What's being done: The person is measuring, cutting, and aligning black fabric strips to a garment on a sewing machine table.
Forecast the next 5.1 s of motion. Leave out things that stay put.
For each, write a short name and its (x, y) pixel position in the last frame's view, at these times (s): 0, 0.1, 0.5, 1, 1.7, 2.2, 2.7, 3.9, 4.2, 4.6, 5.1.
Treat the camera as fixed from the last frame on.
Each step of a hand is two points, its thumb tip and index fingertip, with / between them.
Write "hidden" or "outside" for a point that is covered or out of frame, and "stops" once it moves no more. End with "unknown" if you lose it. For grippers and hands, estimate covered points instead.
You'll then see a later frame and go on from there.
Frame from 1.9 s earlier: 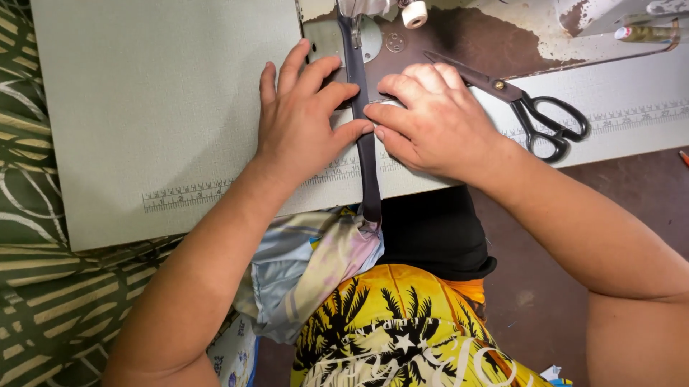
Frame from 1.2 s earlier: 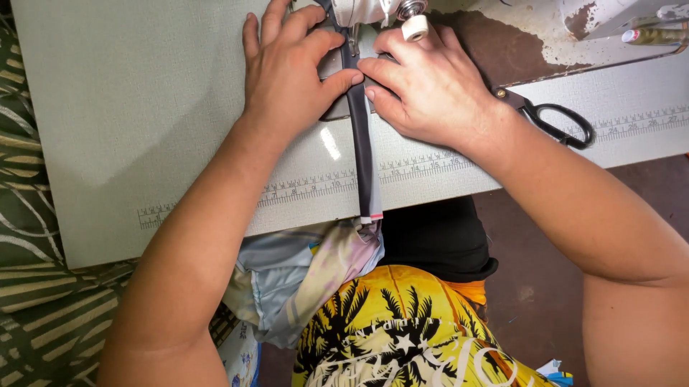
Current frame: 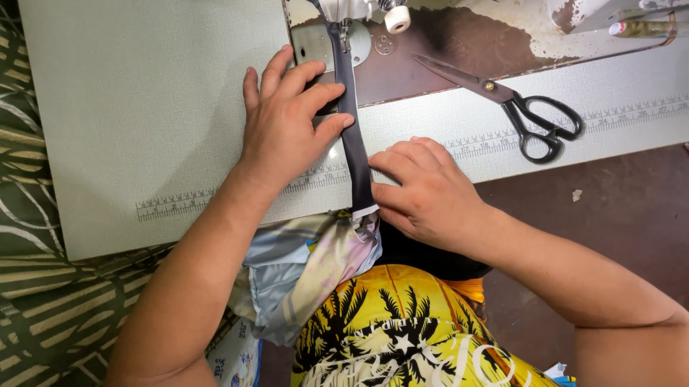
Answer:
black fabric strip: (349, 113) (348, 114) (345, 108) (347, 96) (346, 85) (348, 91) (348, 93) (345, 92) (342, 85) (342, 65) (342, 53)
left hand: (349, 120)/(340, 92) (349, 121)/(342, 96) (349, 122)/(342, 99) (350, 100)/(341, 78) (347, 124)/(340, 100) (354, 147)/(344, 122) (353, 163)/(349, 137) (357, 171)/(349, 143) (355, 158)/(348, 130) (353, 121)/(344, 96) (345, 79)/(338, 49)
right hand: (376, 205)/(375, 191) (379, 203)/(377, 188) (369, 131)/(360, 114) (367, 109)/(359, 92) (368, 115)/(364, 89) (371, 190)/(362, 169) (381, 195)/(366, 175) (375, 193)/(364, 171) (372, 180)/(364, 157) (370, 144)/(363, 124) (366, 107)/(357, 80)

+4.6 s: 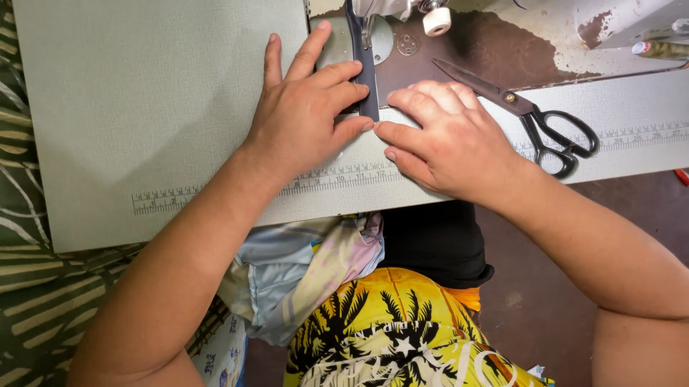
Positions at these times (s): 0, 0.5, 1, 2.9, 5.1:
black fabric strip: (365, 65) (364, 54) hidden hidden outside
left hand: (371, 124)/(363, 97) (365, 78)/(359, 46) outside outside outside
right hand: (388, 149)/(382, 128) (386, 110)/(378, 81) (383, 91)/(383, 46) (387, 91)/(389, 60) outside

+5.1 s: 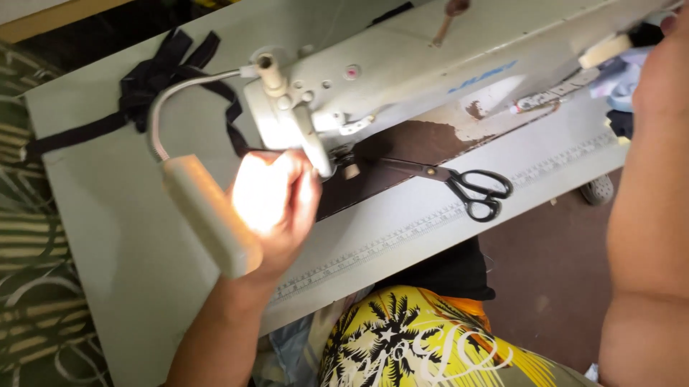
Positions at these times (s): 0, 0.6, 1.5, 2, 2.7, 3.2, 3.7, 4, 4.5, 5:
black-handled tailor scissors: (448, 175) (447, 178) (385, 262) (321, 249) (380, 221) (311, 232) (301, 246) (377, 222) (390, 213) (370, 204)
black fabric strip: (235, 129) (241, 134) (167, 203) (206, 282) (248, 265) (245, 318) (254, 333) (159, 357) hidden hidden
black fabric strip: (162, 75) (162, 75) (162, 75) (162, 75) (162, 75) (162, 75) (162, 75) (162, 75) (271, 218) (258, 295)
left hand: (304, 167)/(306, 188) (331, 276)/(342, 238) (189, 224)/(183, 211) (236, 304)/(245, 296) (258, 276)/(254, 280) (259, 343)/(257, 336) (247, 376)/(255, 350) (53, 271)/(71, 274) (270, 317)/(267, 330) (204, 287)/(199, 276)
right hand: (681, 11)/(663, 17) (477, 206)/(470, 191) (410, 284)/(383, 256) (343, 260)/(326, 242) (422, 245)/(392, 219) (335, 225)/(319, 222) (331, 249)/(329, 247) (412, 226)/(384, 218) (428, 227)/(409, 215) (400, 211)/(377, 203)

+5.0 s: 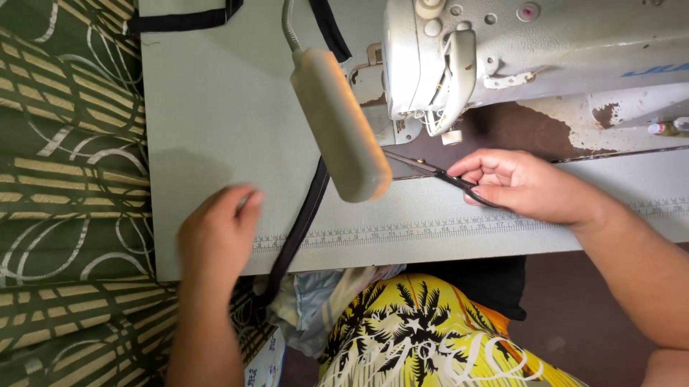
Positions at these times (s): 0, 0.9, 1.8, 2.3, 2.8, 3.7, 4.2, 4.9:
black-handled tailor scissors: (441, 174) (383, 189) (359, 188) (493, 198) (617, 173) stops
black fabric strip: hidden hidden hidden hidden hidden hidden (680, 215) (571, 213)
black fabric strip: (301, 226) (306, 240) (289, 251) (211, 163) (322, 247) (494, 182) (566, 155) (614, 218)
black fabric strip: (205, 18) (205, 18) (205, 18) (274, 34) (349, 137) hidden hidden hidden
light blue pastel printed garment: (314, 301) (314, 301) (314, 301) (314, 301) (314, 301) (314, 301) (314, 301) (339, 296)
left hand: (256, 200)/(252, 188) (305, 269)/(297, 262) (271, 279)/(268, 277) (203, 43)/(215, 46) (331, 279)/(323, 281) outside (506, 138)/(500, 123) (311, 308)/(312, 298)
right hand: (474, 192)/(450, 176) (419, 199)/(421, 197) (406, 205)/(403, 202) (540, 227)/(517, 206) (629, 223)/(635, 188) outside outside (391, 292)/(390, 285)

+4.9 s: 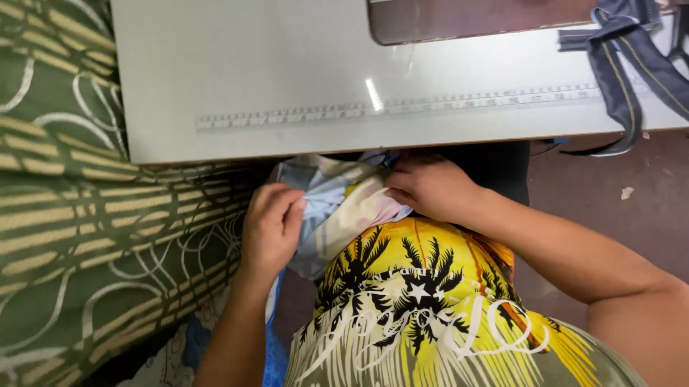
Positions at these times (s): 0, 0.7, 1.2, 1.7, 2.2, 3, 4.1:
light blue pastel printed garment: (334, 210) (310, 158) (286, 104) (299, 115) (306, 137) (283, 138) (354, 144)

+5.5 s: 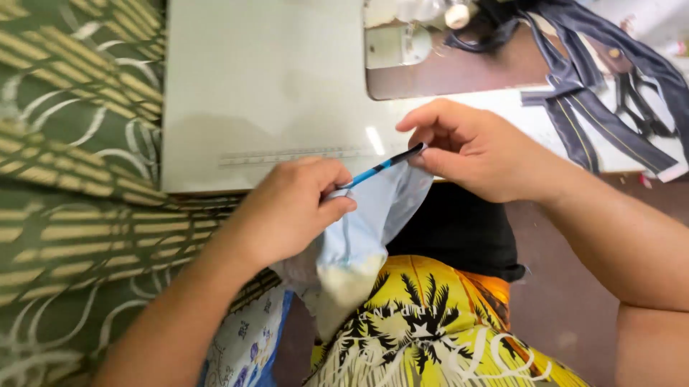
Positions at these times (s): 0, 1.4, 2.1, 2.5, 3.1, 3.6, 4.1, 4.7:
light blue pastel printed garment: (361, 231) (388, 188) (389, 166) (395, 171) (398, 180) (405, 176) (405, 187) (394, 187)
left hand: (351, 205)/(347, 200) (376, 147)/(373, 144) (389, 129)/(380, 122) (397, 139)/(381, 137) (386, 146)/(388, 139) (431, 120)/(422, 115) (443, 153)/(436, 125) (403, 151)/(408, 147)
right hand: (419, 158)/(401, 130) (451, 124)/(456, 114) (460, 97)/(465, 92) (468, 109)/(468, 104) (472, 116)/(467, 109) (470, 118)/(469, 113) (449, 146)/(445, 138) (539, 129)/(542, 108)

